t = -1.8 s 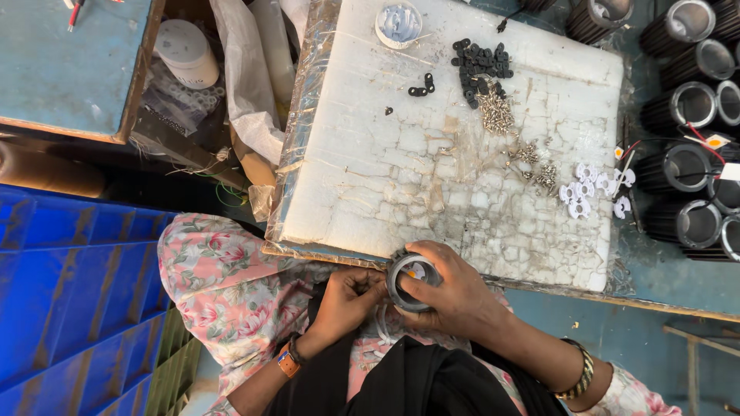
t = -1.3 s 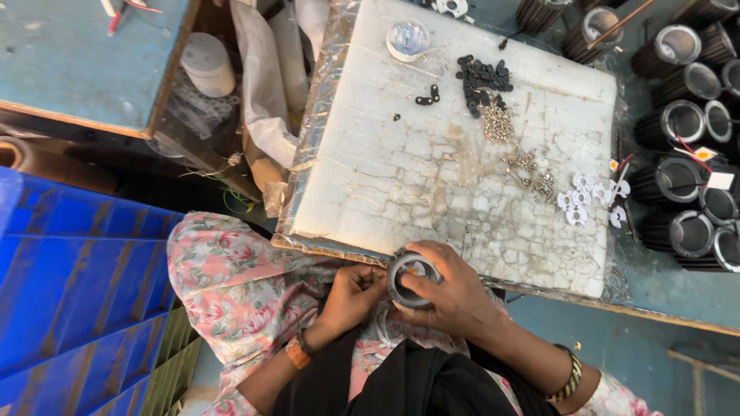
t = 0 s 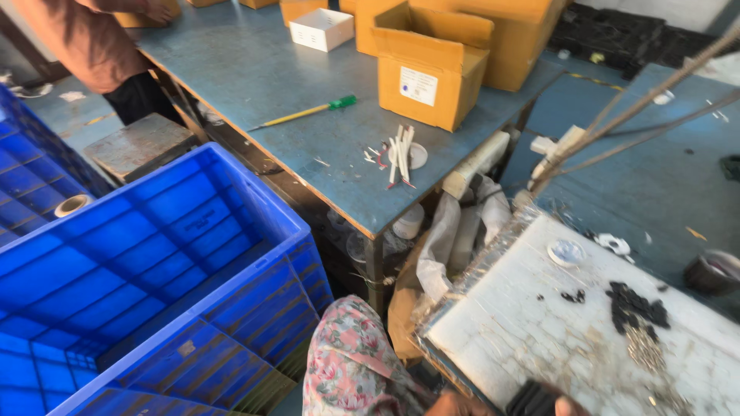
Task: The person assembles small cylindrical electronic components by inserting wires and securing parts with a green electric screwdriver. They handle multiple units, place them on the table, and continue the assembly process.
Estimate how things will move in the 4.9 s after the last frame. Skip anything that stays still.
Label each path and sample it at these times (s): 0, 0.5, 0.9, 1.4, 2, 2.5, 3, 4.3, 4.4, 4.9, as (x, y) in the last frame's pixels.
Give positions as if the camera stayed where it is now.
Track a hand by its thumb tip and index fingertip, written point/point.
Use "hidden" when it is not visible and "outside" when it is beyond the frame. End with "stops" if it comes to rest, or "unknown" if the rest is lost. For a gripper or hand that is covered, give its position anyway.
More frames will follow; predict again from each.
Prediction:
black finned cylindrical lamp housing with wire: (534, 401) (554, 387) (571, 396) (571, 407) (560, 406) (576, 395) (580, 401) (576, 392) stops
small black plastic cable clamp: hidden hidden hidden hidden hidden hidden hidden (707, 327) (710, 329) (725, 337)
left hand: outside (534, 395)/(524, 397) (559, 383)/(545, 380) (565, 381)/(545, 377) outside/(590, 352) outside/(591, 363) outside/(597, 393) outside/(590, 407) stops

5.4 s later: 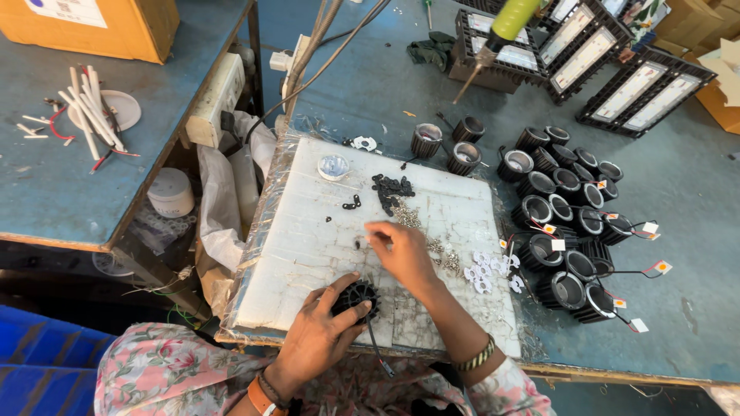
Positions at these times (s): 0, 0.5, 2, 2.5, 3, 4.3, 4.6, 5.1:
green electric screwdriver: (509, 23) (509, 23) hidden (502, 71) hidden (525, 194) (490, 218) (490, 217)
small black plastic cable clamp: hidden (387, 204) (376, 292) hidden hidden hidden hidden hidden
left hand: (366, 330)/(367, 306) (368, 332)/(371, 308) (380, 337)/(373, 298) (383, 336)/(367, 300) (374, 313)/(367, 303) (376, 324)/(368, 302) (376, 328)/(372, 299) (375, 322)/(373, 302)
right hand: (376, 232)/(374, 226) (386, 211)/(389, 205) (379, 294)/(383, 270) (581, 65)/(616, 47) unknown

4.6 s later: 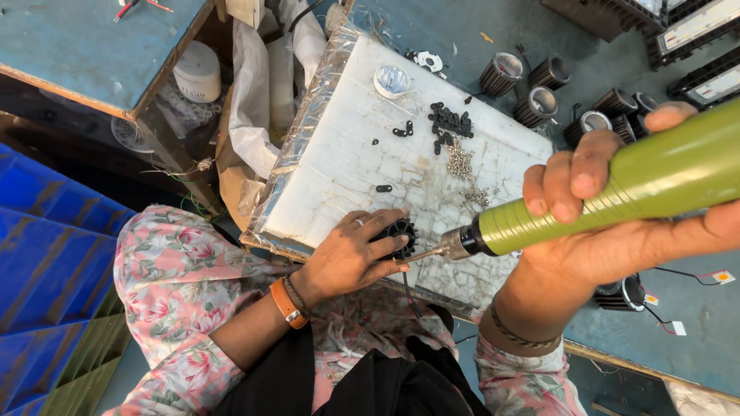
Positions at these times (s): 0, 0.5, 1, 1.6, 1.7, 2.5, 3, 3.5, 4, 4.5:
green electric screwdriver: (624, 185) (626, 183) (629, 188) (637, 196) (637, 196) (633, 179) (635, 179) (676, 189) (682, 195) (677, 187)
left hand: (402, 270)/(403, 240) (403, 264)/(403, 243) (404, 264)/(400, 244) (405, 262)/(399, 248) (404, 261)/(399, 248) (403, 259)/(399, 246) (405, 258)/(401, 245) (404, 252)/(399, 239) (402, 240)/(402, 230) (403, 239)/(403, 228)
right hand: outside/(649, 148) outside/(658, 145) outside/(656, 153) outside/(666, 163) outside/(667, 164) outside/(632, 144) (732, 226)/(611, 141) (720, 255)/(622, 153) (728, 264)/(624, 158) (727, 258)/(614, 160)

